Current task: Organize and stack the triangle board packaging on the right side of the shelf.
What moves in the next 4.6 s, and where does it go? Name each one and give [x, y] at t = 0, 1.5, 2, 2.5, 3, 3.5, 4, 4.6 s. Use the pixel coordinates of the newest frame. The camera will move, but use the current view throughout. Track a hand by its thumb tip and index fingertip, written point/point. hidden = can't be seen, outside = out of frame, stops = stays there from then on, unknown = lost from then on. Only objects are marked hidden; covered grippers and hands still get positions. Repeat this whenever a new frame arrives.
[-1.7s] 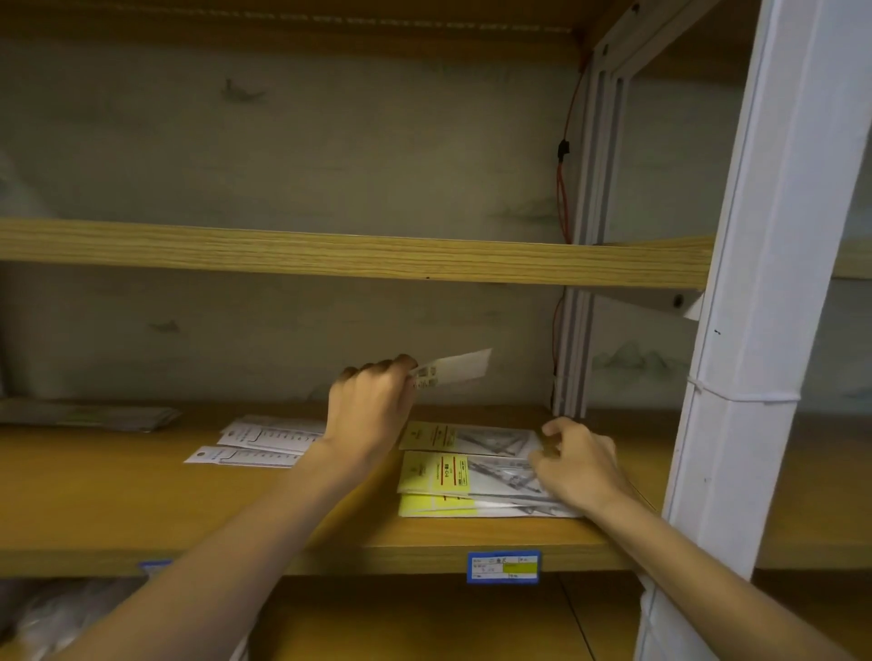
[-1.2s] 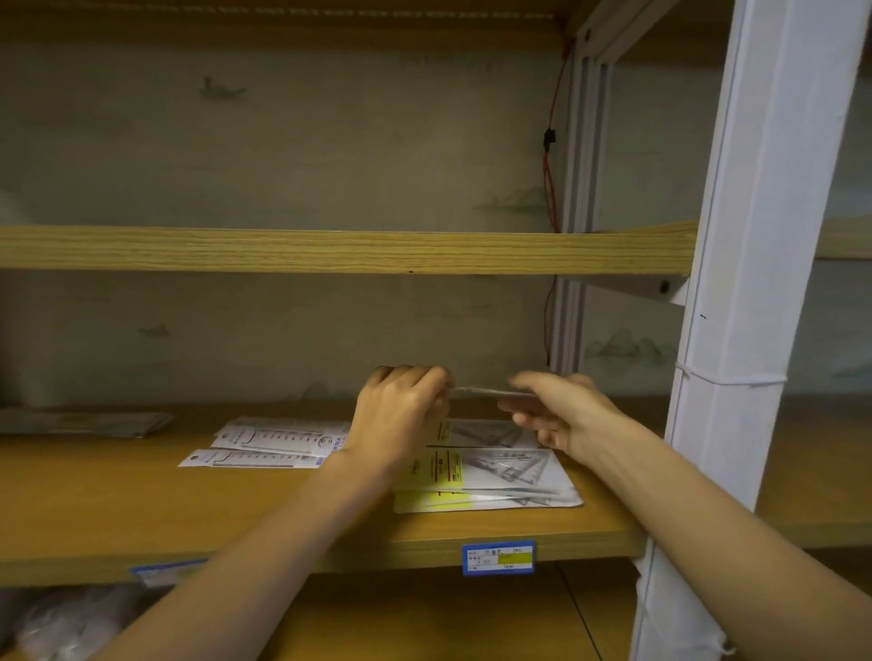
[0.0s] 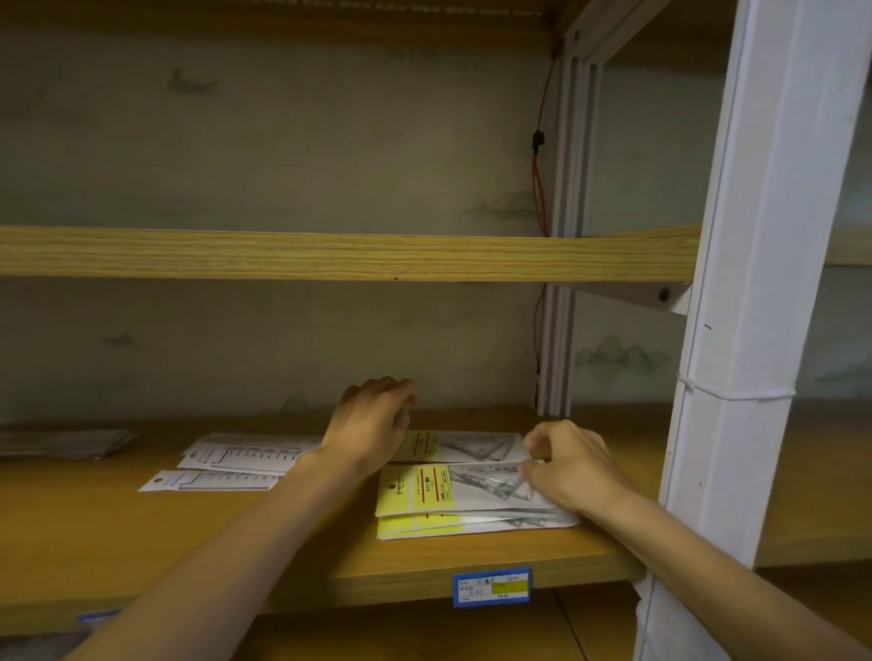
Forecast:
yellow and white triangle ruler packet: [456, 447] [462, 421] [468, 390] [482, 378] [479, 367] [480, 376] [481, 379] [487, 369]
yellow and white triangle ruler packet: hidden [461, 446] [461, 446] [461, 446] [461, 446] [461, 446] [461, 445] [404, 384]
left hand: [401, 402]/[414, 395] [428, 413]/[439, 406] [427, 382]/[430, 381] [424, 406]/[410, 403] [463, 455]/[460, 429] [464, 457]/[461, 435] [466, 456]/[462, 433] [422, 386]/[412, 384]
right hand: [521, 457]/[520, 435] [521, 409]/[514, 396] [513, 368]/[517, 390] [541, 387]/[541, 389] [541, 374]/[542, 375] [536, 380]/[537, 383] [539, 383]/[540, 385] [550, 377]/[551, 376]

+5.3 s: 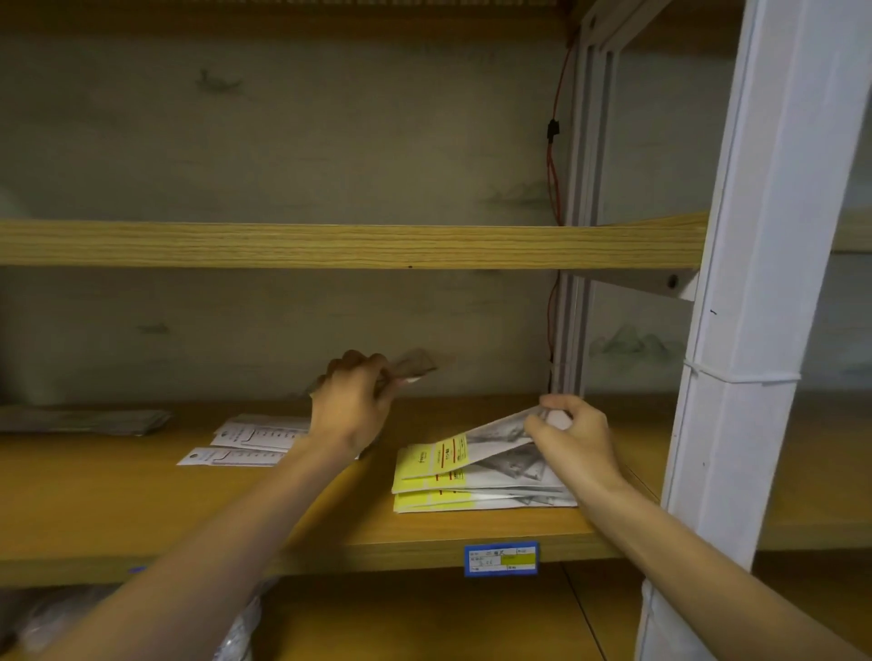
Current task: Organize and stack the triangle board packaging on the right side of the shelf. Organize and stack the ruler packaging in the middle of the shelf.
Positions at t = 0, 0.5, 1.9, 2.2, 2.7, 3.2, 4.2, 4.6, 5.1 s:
yellow and white triangle ruler packet: [477, 442] [477, 461] [484, 470] hidden hidden hidden hidden hidden hidden
yellow and white triangle ruler packet: [384, 379] [394, 379] [482, 439] [482, 452] [478, 458] stops
white packaged straight ruler: [275, 438] [275, 438] [275, 438] [275, 438] [275, 438] [275, 438] [275, 438] [269, 408] [273, 391]
left hand: [400, 377]/[389, 376] [411, 380]/[400, 379] [443, 385]/[436, 384] [426, 395]/[426, 390] [368, 414]/[367, 414] [222, 431]/[229, 419] [252, 445]/[265, 420] [228, 422]/[236, 400] [230, 418]/[233, 392]
right hand: [528, 416]/[536, 393] [519, 444]/[530, 420] [556, 401]/[559, 392] [550, 416]/[556, 409] [497, 404]/[500, 386] [340, 395]/[344, 383] [344, 406]/[342, 397] [325, 403]/[342, 389] [329, 399]/[331, 390]

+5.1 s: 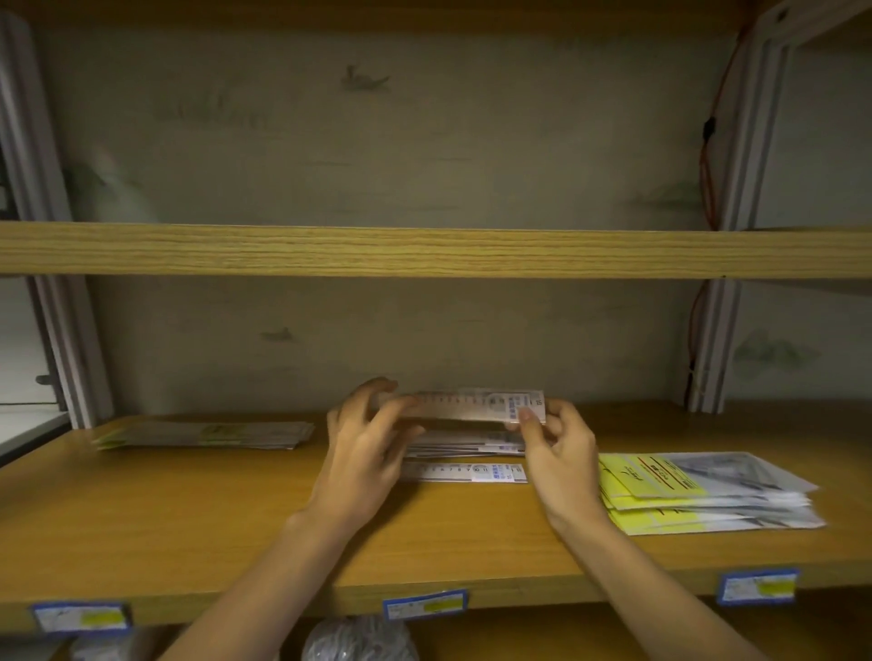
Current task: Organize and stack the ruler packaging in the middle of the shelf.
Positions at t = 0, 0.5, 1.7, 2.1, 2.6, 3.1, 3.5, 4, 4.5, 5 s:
white packaged straight ruler: [466, 405] [478, 401] [471, 442] [455, 491] [453, 512] [453, 512] [453, 512] [453, 512] hidden hidden
white packaged straight ruler: [447, 472] [447, 474] [396, 398] [397, 405] [407, 417] [424, 424] [448, 445] [440, 486] [449, 499] [449, 499]
left hand: [415, 432]/[416, 405] [447, 477]/[449, 447] [368, 418]/[377, 403] [374, 422]/[384, 406] [389, 435]/[399, 416] [413, 446]/[427, 429] [349, 435]/[380, 401] [357, 423]/[385, 404] [435, 417]/[442, 405] [449, 443]/[453, 431]
right hand: [521, 413]/[521, 403] [535, 413]/[538, 403] [544, 427]/[548, 419] [526, 463]/[543, 443] [527, 457]/[536, 436] [518, 411]/[519, 415] [533, 432]/[531, 430] [523, 458]/[520, 463] [523, 421]/[524, 429] [549, 407]/[547, 415]

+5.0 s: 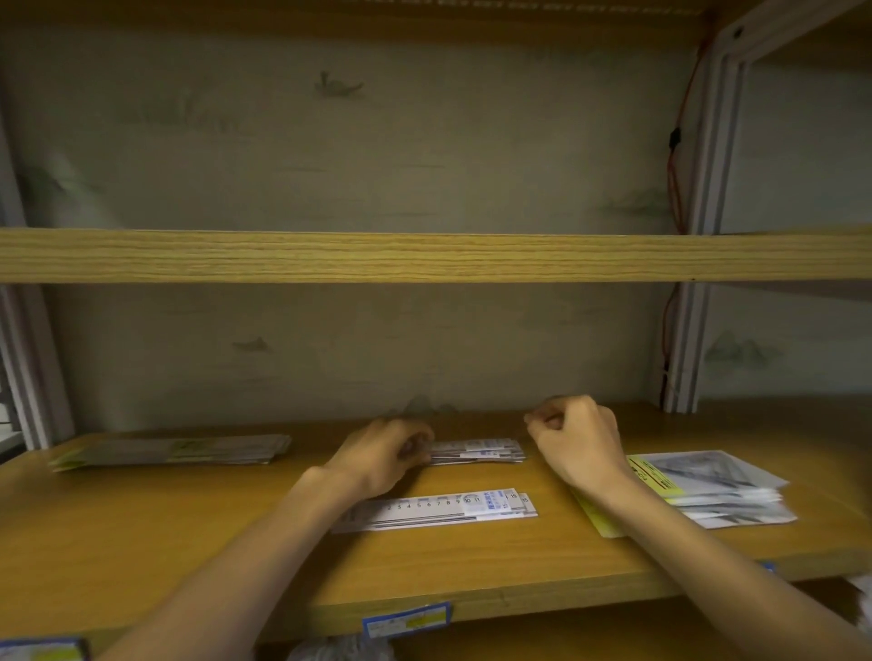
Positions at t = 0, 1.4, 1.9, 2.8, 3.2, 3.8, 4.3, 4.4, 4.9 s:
white packaged straight ruler: [447, 448] [479, 397] [487, 400] [438, 449] [417, 491] [433, 503] stops
white packaged straight ruler: hidden [445, 450] [447, 451] [360, 403] [371, 412] [382, 422] [408, 433] [413, 431] [434, 480]
left hand: [430, 451]/[434, 438] [435, 446]/[433, 432] [437, 444]/[440, 438] [341, 422]/[343, 404] [352, 433]/[354, 414] [369, 442]/[376, 423] [393, 450]/[405, 433] [381, 454]/[404, 429] [333, 437]/[359, 409]
right hand: [528, 412]/[527, 420] [553, 396]/[553, 395] [564, 397]/[562, 396] [518, 435]/[514, 431] [497, 459]/[494, 453] [509, 436]/[503, 441] [487, 423]/[495, 420] [494, 420]/[499, 419] [508, 444]/[505, 447]

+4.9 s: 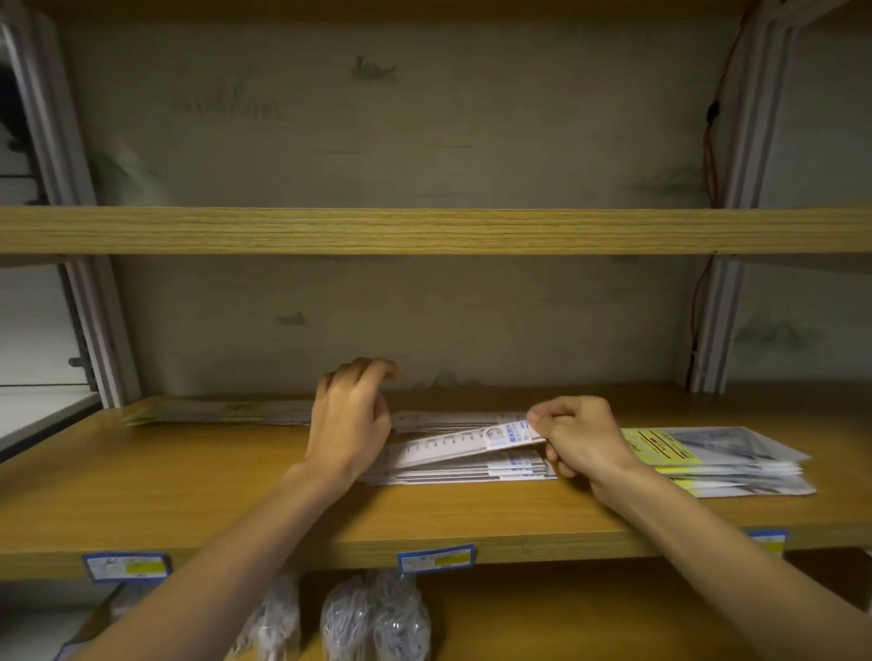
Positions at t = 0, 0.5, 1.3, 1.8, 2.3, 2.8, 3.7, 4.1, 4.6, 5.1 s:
white packaged straight ruler: [461, 443] [456, 463] stops
white packaged straight ruler: hidden [467, 417] [467, 417] [471, 414] [471, 373] [487, 361] [492, 369] [502, 374] [472, 414] [461, 442]
white packaged straight ruler: hidden hidden hidden hidden [476, 417] [476, 417] [464, 415] [421, 396] [408, 380] [410, 384]
left hand: [369, 401]/[393, 377] [398, 389]/[414, 373] [451, 422]/[455, 409] [449, 420]/[454, 401] [427, 388]/[441, 379] [446, 396]/[443, 385] [432, 412]/[441, 404] [387, 407]/[398, 395] [376, 404]/[379, 388] [380, 407]/[383, 393]
right hand: [531, 413]/[528, 416] [523, 396]/[521, 398] [517, 348]/[511, 350] [530, 354]/[520, 362] [523, 349]/[535, 347] [555, 362]/[566, 357] [553, 361]/[562, 355] [571, 366]/[580, 359] [541, 398]/[551, 384] [519, 414]/[529, 401]

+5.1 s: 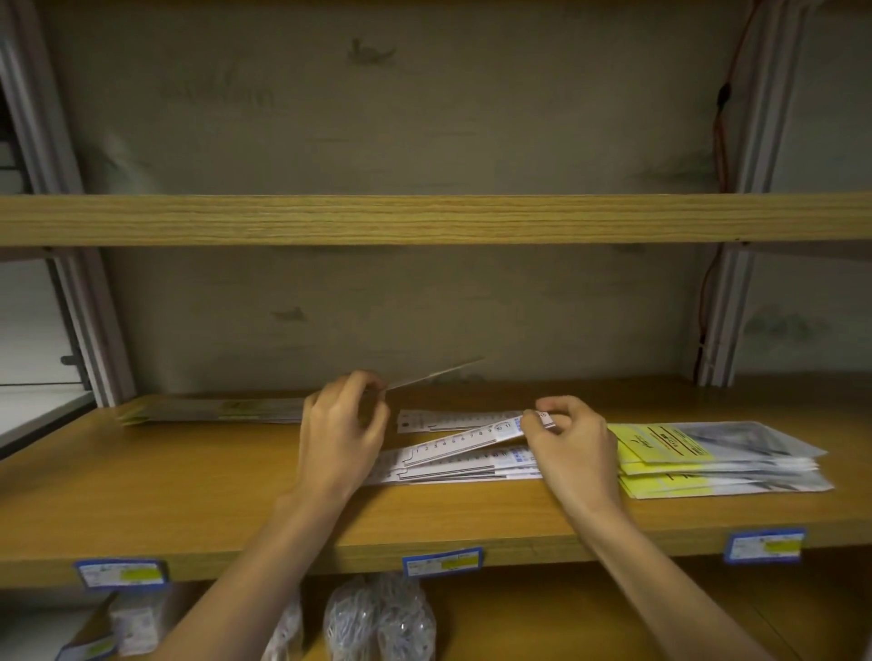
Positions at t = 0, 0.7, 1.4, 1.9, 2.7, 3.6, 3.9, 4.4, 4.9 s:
white packaged straight ruler: [466, 440] [457, 455] [457, 455] hidden hidden hidden hidden hidden hidden
white packaged straight ruler: [413, 380] [422, 389] [464, 385] [461, 443] [461, 455] stops
white packaged straight ruler: [466, 418] [466, 418] [466, 418] [466, 418] [466, 418] [482, 394] [486, 382] [506, 363] [512, 366]
left hand: [382, 404]/[385, 391] [392, 410]/[395, 397] [383, 398]/[393, 378] [364, 395]/[371, 383] [444, 409]/[444, 393] [464, 407]/[465, 385] [464, 398]/[464, 378] [456, 416]/[455, 407] [462, 414]/[466, 416]
right hand: [525, 411]/[536, 397] [530, 413]/[535, 404] [535, 376]/[536, 373] [541, 417]/[540, 419] [546, 376]/[544, 378] [553, 372]/[554, 372] [545, 380]/[545, 379] [575, 368]/[573, 377] [588, 370]/[582, 381]

